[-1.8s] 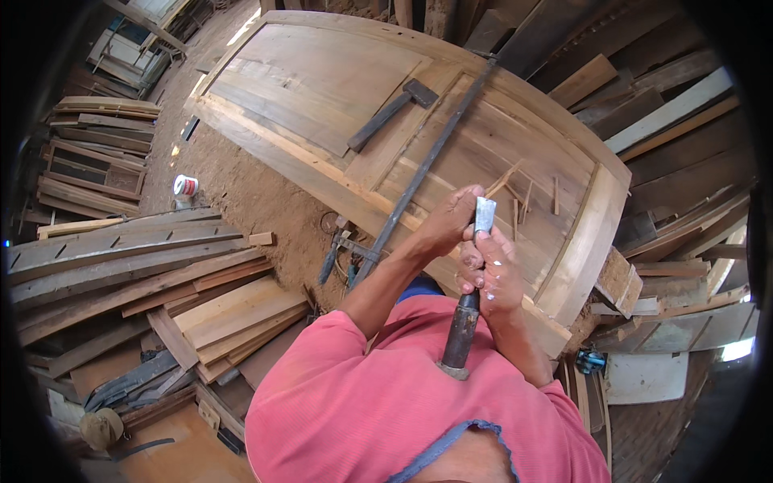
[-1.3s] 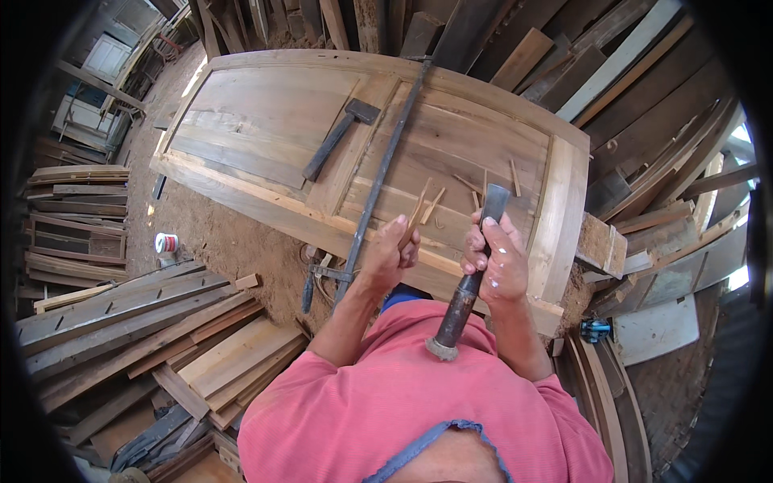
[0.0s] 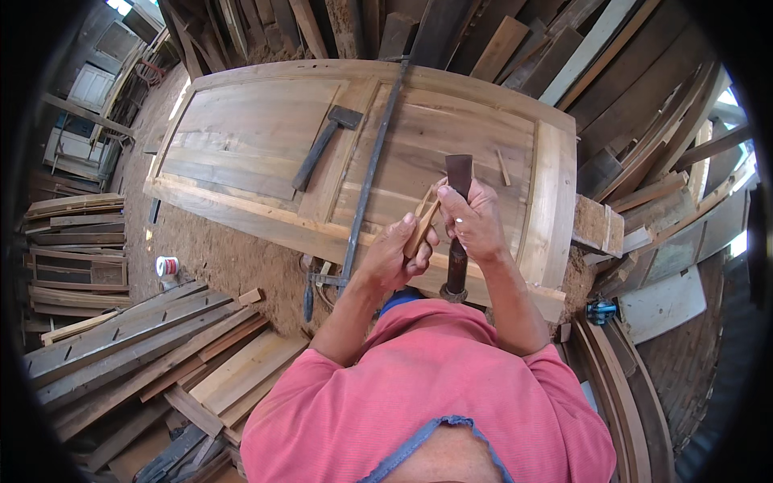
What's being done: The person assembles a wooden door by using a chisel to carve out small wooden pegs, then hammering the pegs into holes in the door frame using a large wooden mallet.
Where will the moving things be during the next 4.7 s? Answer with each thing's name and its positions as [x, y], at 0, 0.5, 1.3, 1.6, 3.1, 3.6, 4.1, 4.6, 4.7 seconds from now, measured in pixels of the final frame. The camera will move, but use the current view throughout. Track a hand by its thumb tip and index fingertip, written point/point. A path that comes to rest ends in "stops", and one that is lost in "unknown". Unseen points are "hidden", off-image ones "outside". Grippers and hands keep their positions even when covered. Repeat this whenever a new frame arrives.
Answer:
steel chisel with dark handle: [458, 232] [411, 273] [421, 277] [455, 264] [336, 256] [329, 334] [300, 350] [395, 260] [420, 254]
tapered wooden peg: [423, 225] [419, 159] [423, 169] [412, 214] [331, 214] [327, 257] [284, 274] [245, 337] [233, 348]
left hand: [408, 212]/[429, 240] [393, 168]/[405, 192] [396, 186]/[407, 208] [391, 237]/[396, 256] [320, 229]/[335, 237] [316, 283]/[326, 290] [283, 278]/[292, 277] [252, 345]/[263, 345] [237, 357]/[248, 355]
right hand: [442, 188]/[438, 195] [410, 212]/[398, 217] [414, 217]/[404, 227] [468, 210]/[456, 216] [368, 199]/[360, 205] [334, 263]/[328, 274] [286, 289]/[285, 299] [393, 214]/[394, 215] [408, 223]/[414, 218]

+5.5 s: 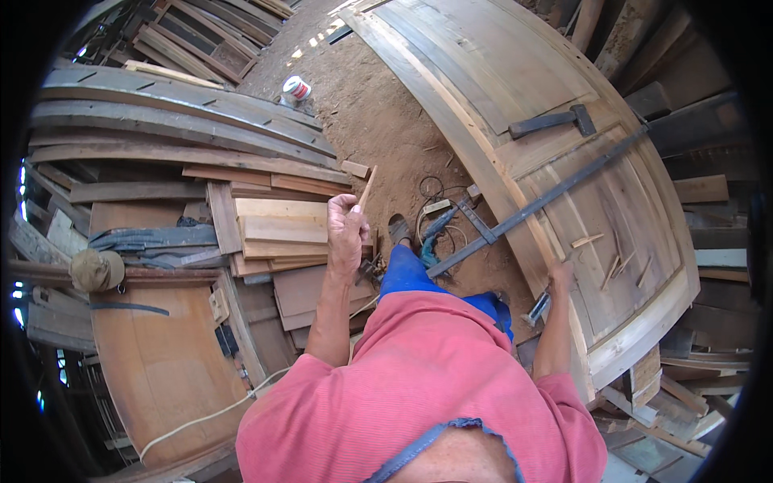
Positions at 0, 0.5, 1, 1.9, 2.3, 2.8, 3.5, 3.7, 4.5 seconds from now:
steel chisel with dark handle: [547, 296] [517, 197] [483, 198] [491, 105] stops
large dark wooden mallet: [554, 121] [554, 121] [554, 121] [569, 130] [563, 109] [442, 106] [480, 161] [481, 138] [430, 92]
tapered wooden peg: [365, 194] [339, 135] [280, 122] [416, 45] [492, 87] [511, 168] [502, 175] stops
left hand: [360, 206]/[355, 198] [331, 139]/[337, 134] [270, 119]/[276, 120] [419, 46]/[421, 47] [487, 92]/[492, 94] [509, 169]/[514, 169] [494, 167]/[500, 173] stops
right hand: [556, 258]/[559, 263] [540, 186]/[542, 185] [513, 195]/[514, 193] [543, 134]/[557, 144] [516, 116]/[527, 129] [447, 109]/[455, 128] [470, 158]/[471, 175] [476, 134]/[477, 149] [462, 102]/[470, 112]

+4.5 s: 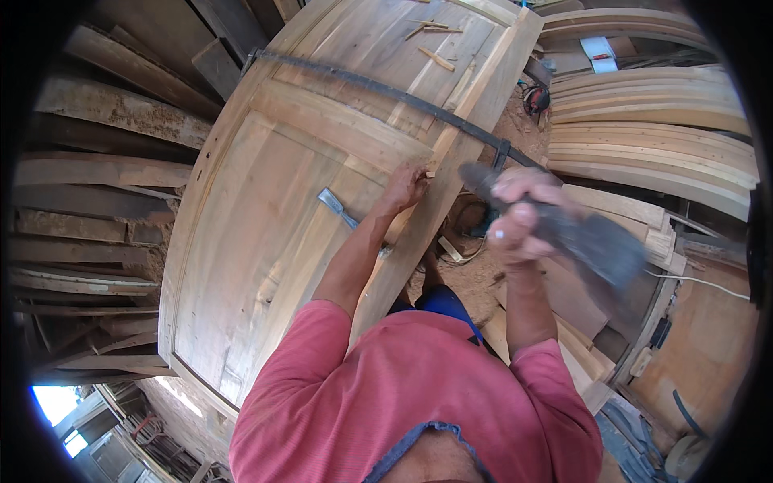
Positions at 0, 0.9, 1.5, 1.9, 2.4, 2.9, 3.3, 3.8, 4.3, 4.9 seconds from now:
steel chisel with dark handle: [353, 222] [353, 222] [353, 222] [355, 221] [479, 140] [470, 136] [475, 146] [473, 151] [487, 196] [477, 188]
large dark wooden mallet: [562, 229] [462, 202] [461, 201] [509, 216] [601, 197] [646, 227] [646, 233] [570, 180] [595, 213] [542, 227]
left hand: [426, 182]/[426, 176] [425, 163]/[424, 158] [421, 183]/[421, 177] [365, 244]/[380, 229] [498, 140]/[489, 138] [488, 135]/[485, 131] [497, 144]/[491, 137] [496, 149]/[490, 145] [505, 222]/[514, 206] [505, 201]/[510, 186]
right hand: [503, 200]/[516, 179] [457, 212]/[470, 205] [456, 213]/[468, 208] [489, 227]/[493, 228] [575, 192]/[567, 184] [644, 223]/[638, 208] [648, 231]/[642, 215] [555, 178]/[552, 182] [581, 201]/[573, 206] [525, 219]/[529, 227]

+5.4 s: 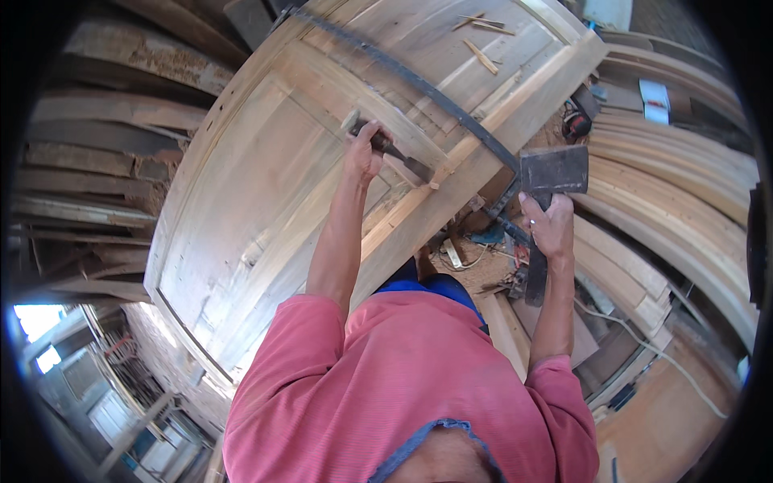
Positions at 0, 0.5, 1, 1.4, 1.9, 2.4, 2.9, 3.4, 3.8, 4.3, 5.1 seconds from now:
steel chisel with dark handle: [390, 150] [385, 168] [381, 166] [384, 166] [405, 179] [295, 190] [305, 220] [299, 224] stops
large dark wooden mallet: [547, 203] [255, 43] [272, 100] [313, 111] [368, 120] [454, 200] [463, 199] [489, 209] [485, 200] [451, 198] [428, 179]
left hand: [382, 123]/[377, 121] [374, 149]/[367, 149] [378, 148]/[376, 151] [378, 144]/[374, 146] [398, 156]/[396, 159] [311, 183]/[291, 174] [325, 196]/[293, 177] [411, 197]/[400, 164] [437, 224]/[439, 191] [419, 240]/[418, 206] [396, 188]/[390, 164]
right hand: [527, 194]/[529, 199] [267, 68]/[290, 54] [297, 109]/[299, 94] [328, 122]/[328, 104] [386, 132]/[387, 118] [452, 204]/[457, 195] [460, 205]/[468, 204] [475, 199]/[480, 201] [473, 189]/[478, 190] [440, 187]/[450, 192] [493, 73]/[501, 70]

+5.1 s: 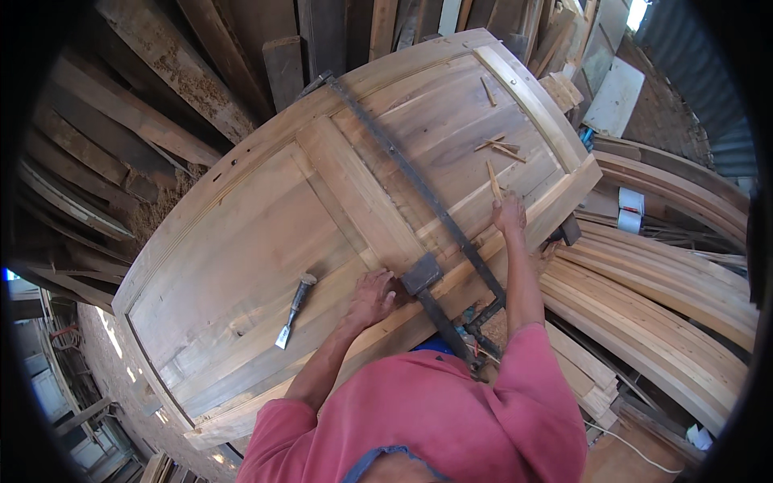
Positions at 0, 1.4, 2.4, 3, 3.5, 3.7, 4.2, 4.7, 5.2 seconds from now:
steel chisel with dark handle: [295, 310] [310, 321] [261, 403] [256, 445] [255, 454] [247, 443] [248, 396] [254, 450] [255, 442]
thin wooden peg: [494, 181] [228, 353] [224, 367] [192, 351] [206, 393] [262, 414] [236, 385] [200, 355] [243, 407]
left hand: [392, 297]/[389, 273] [245, 352]/[250, 341] [214, 351]/[232, 349] [195, 359]/[216, 360] [226, 399]/[247, 403] [269, 400]/[287, 411] [240, 384]/[269, 385] [205, 369]/[228, 364] [254, 405]/[276, 409]
right hand: [497, 201]/[504, 198] [327, 317]/[321, 305] [249, 384]/[239, 369] [229, 417]/[227, 419] [235, 425]/[235, 422] [240, 418]/[235, 404] [224, 364]/[226, 357] [227, 424]/[230, 423] [240, 406]/[239, 398]

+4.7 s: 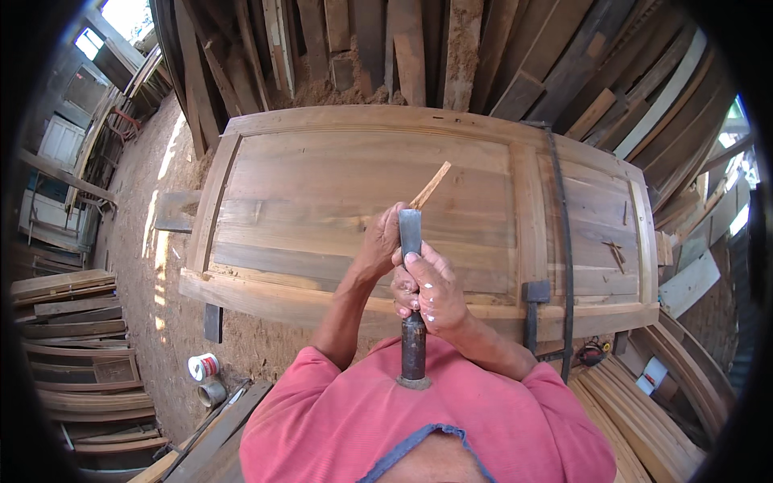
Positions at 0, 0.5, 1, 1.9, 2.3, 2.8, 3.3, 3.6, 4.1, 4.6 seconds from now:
steel chisel with dark handle: [412, 298] [483, 273] [448, 256] [412, 290] [480, 266] [455, 234] [425, 284] [477, 272] [463, 262] [428, 273]
thin wooden peg: [429, 187] [408, 263] [421, 204] [413, 195] [401, 266] [426, 212] [439, 198] [407, 252] [428, 216] [411, 192]
left hand: [395, 206]/[411, 223] [390, 276]/[398, 298] [406, 218]/[417, 232] [394, 216]/[400, 217] [391, 273]/[396, 289] [406, 227]/[421, 243] [408, 224]/[414, 229] [390, 259]/[406, 278] [412, 231]/[421, 243] [393, 204]/[408, 216]
right hand: [411, 253]/[398, 259] [490, 235]/[478, 233] [463, 213]/[452, 208] [407, 247]/[397, 256] [486, 232]/[472, 231] [459, 192]/[447, 190] [429, 237]/[417, 243] [481, 232]/[471, 233] [458, 228]/[445, 218] [428, 223]/[418, 225]

